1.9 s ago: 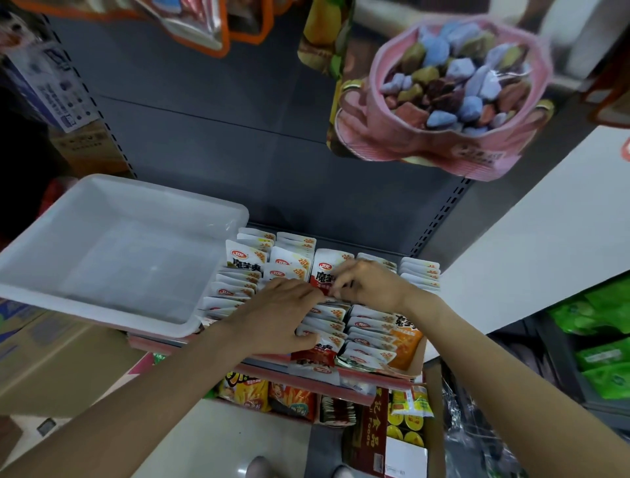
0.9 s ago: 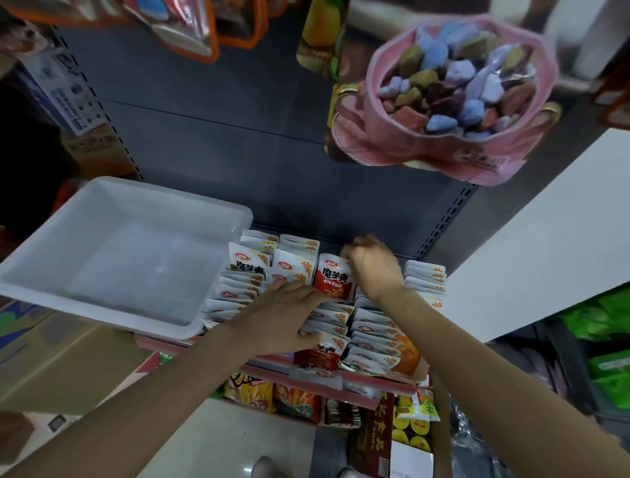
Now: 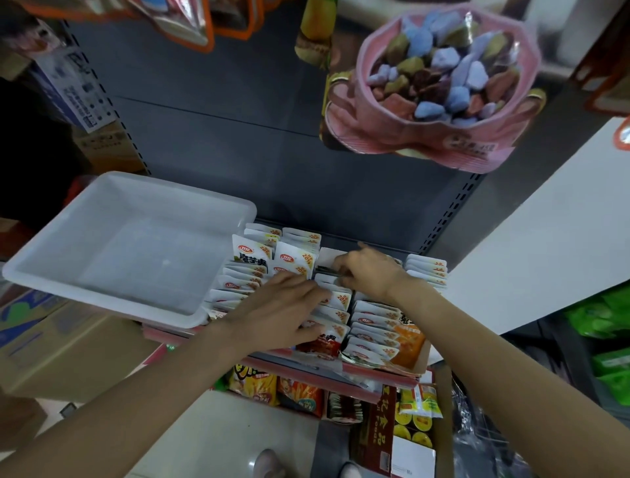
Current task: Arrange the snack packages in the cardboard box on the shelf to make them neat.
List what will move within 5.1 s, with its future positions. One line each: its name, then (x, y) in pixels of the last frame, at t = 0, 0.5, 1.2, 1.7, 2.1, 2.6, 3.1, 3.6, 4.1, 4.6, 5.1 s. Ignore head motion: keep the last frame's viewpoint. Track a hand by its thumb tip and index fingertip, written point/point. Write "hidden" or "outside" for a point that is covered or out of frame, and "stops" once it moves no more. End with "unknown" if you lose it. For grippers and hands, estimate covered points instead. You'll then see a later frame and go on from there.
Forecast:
bunch of red and white snack packets: (326, 317) (326, 318) (334, 296) (332, 293) (331, 313) (335, 296) stops
left hand: (330, 323)/(332, 292) (317, 377)/(325, 293) (295, 317)/(319, 295) (309, 308)/(317, 288) (314, 316)/(319, 298) (308, 341)/(318, 290) (310, 337)/(329, 283) (321, 310)/(335, 269) (319, 332)/(335, 281) (311, 301)/(336, 270) (309, 312)/(337, 270)
right hand: (338, 274)/(338, 272) (335, 273)/(329, 270) (352, 266)/(345, 273) (332, 260)/(337, 265) (330, 279)/(331, 276) (354, 255)/(343, 244) (351, 251)/(339, 247) stops

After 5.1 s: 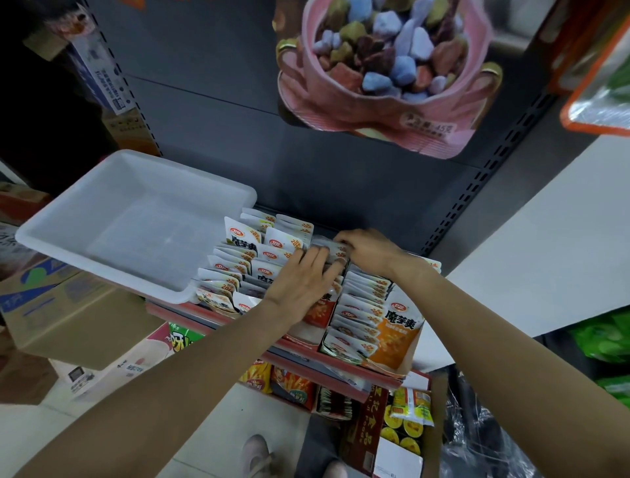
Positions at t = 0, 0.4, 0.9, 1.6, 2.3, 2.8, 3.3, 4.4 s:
left hand: (295, 300)/(326, 262) (300, 276)/(334, 235) (312, 286)/(327, 227) (280, 272)/(286, 237) (265, 248)/(275, 249) (267, 253)/(275, 255) (260, 255)/(274, 253) (255, 266)/(263, 272)
right hand: (344, 244)/(333, 243) (350, 248)/(339, 238) (344, 261)/(344, 227) (324, 280)/(339, 239) (304, 240)/(300, 242) (299, 241)/(298, 230) (317, 238)/(311, 230) (305, 231)/(305, 220)

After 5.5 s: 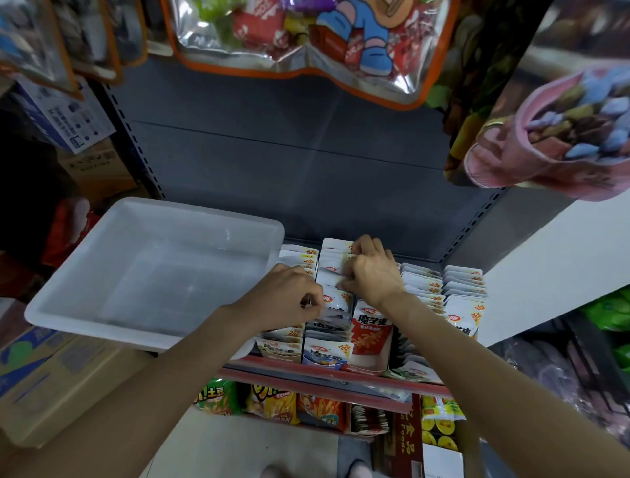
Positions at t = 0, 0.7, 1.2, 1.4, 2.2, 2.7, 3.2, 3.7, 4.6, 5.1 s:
blue and white snack packet: (335, 293) (336, 284) (334, 285) (336, 275) hidden hidden hidden hidden hidden hidden
brown and white snack packet: (287, 272) (287, 272) (287, 272) (287, 272) (287, 272) (287, 272) (287, 272) (287, 272) (287, 270) (295, 282)
left hand: (321, 303)/(321, 310) (321, 277)/(325, 273) (317, 282)/(321, 280) (312, 288)/(316, 281) (330, 272)/(337, 238) (326, 281)/(333, 248) (329, 331)/(332, 279) (325, 333)/(333, 273) (287, 300)/(306, 258) (265, 287)/(286, 271)
right hand: (336, 281)/(347, 270) (345, 275)/(344, 270) (346, 271)/(345, 269) (350, 265)/(351, 264) (359, 276)/(352, 238) (343, 285)/(344, 251) (344, 306)/(338, 271) (334, 338)/(344, 278) (318, 320)/(331, 275) (318, 278)/(310, 255)

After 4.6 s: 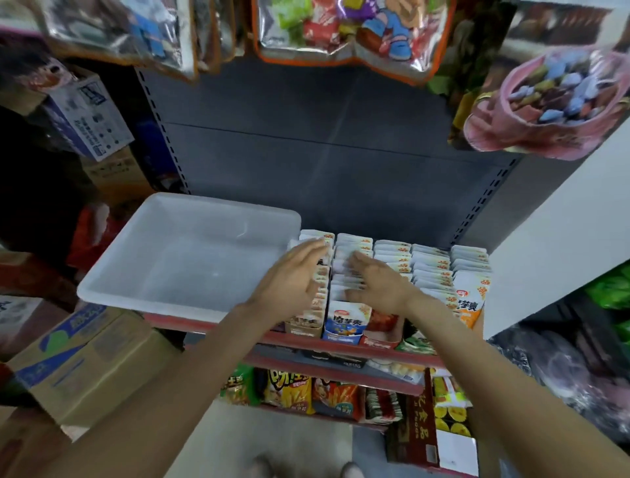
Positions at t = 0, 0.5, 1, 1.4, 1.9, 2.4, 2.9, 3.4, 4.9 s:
left hand: (311, 273)/(327, 236) (290, 265)/(308, 251) (294, 254)/(310, 242) (295, 262)/(306, 240) (300, 256)/(308, 253) (298, 261)/(301, 259) (311, 258)/(312, 242) (305, 259)/(311, 245) (288, 280)/(298, 265)
right hand: (339, 292)/(348, 255) (337, 257)/(328, 238) (327, 235)/(320, 237) (326, 234)/(320, 235) (332, 230)/(323, 230) (327, 236)/(315, 242) (329, 241)/(315, 249) (325, 243)/(315, 247) (323, 238)/(321, 241)

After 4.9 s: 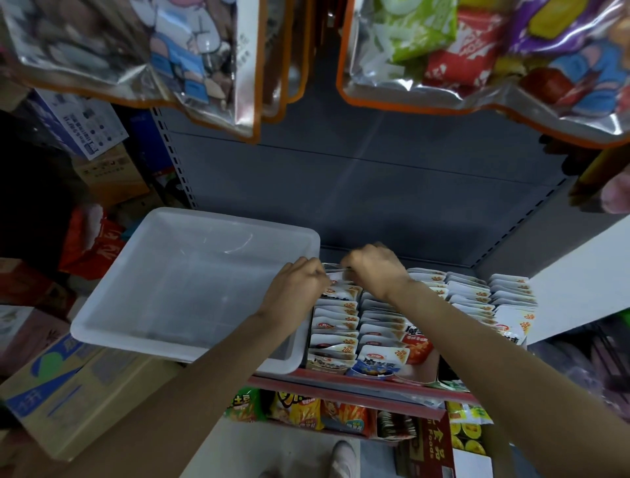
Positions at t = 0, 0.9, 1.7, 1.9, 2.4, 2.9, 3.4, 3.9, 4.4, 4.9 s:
left hand: (311, 314)/(324, 298) (304, 271)/(315, 243) (313, 263)/(320, 267) (313, 263)/(317, 263) (312, 272)/(324, 276) (320, 273)/(325, 272) (330, 269)/(325, 277) (319, 269)/(321, 269) (316, 281)/(326, 286) (301, 302)/(305, 316)
right hand: (351, 266)/(348, 269) (365, 265)/(350, 242) (354, 252)/(338, 259) (355, 255)/(340, 262) (368, 259)/(350, 251) (356, 273)/(353, 269) (359, 269)/(357, 266) (361, 278)/(357, 266) (361, 286)/(353, 284) (351, 299)/(343, 287)

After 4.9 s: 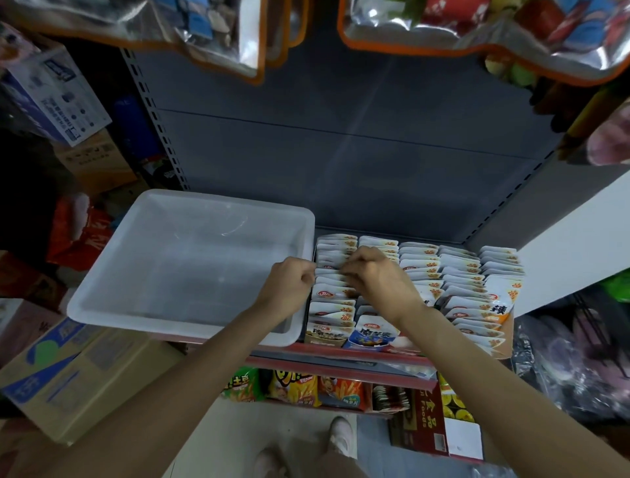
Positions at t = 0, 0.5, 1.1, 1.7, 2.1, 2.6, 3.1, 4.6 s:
left hand: (298, 277)/(302, 290) (303, 287)/(312, 274) (315, 284)/(321, 283) (328, 299)/(325, 290) (322, 290)/(307, 261) (312, 292)/(323, 277) (313, 301)/(322, 290) (353, 258)/(347, 226)
right hand: (347, 272)/(339, 262) (345, 280)/(339, 278) (344, 287)/(342, 290) (350, 295)/(340, 287) (353, 289)/(338, 279) (345, 275)/(341, 274) (352, 301)/(344, 290) (364, 265)/(376, 234)

